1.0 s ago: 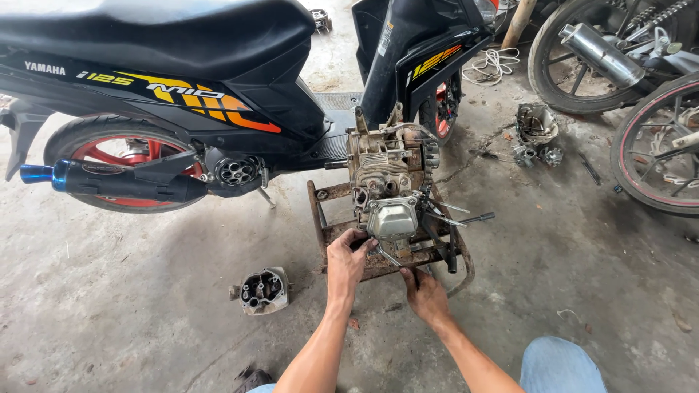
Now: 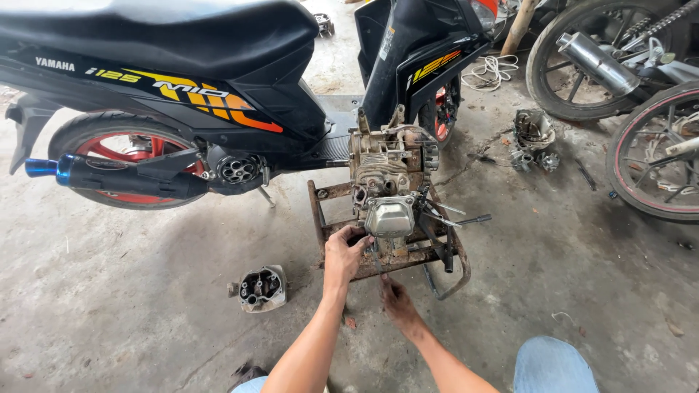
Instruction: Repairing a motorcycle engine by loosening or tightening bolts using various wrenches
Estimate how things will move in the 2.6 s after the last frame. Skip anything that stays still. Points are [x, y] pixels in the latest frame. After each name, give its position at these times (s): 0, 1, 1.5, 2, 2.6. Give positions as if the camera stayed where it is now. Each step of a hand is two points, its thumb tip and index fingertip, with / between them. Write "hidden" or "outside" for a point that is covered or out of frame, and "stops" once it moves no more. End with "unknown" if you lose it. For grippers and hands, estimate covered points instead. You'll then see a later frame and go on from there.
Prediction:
silver wrench: [380, 262] [394, 246] [391, 249] [387, 253] [384, 263]
right hand: [381, 281]/[379, 299] [414, 248]/[429, 258] [409, 253]/[426, 264] [399, 260]/[410, 278] [397, 283]/[398, 301]

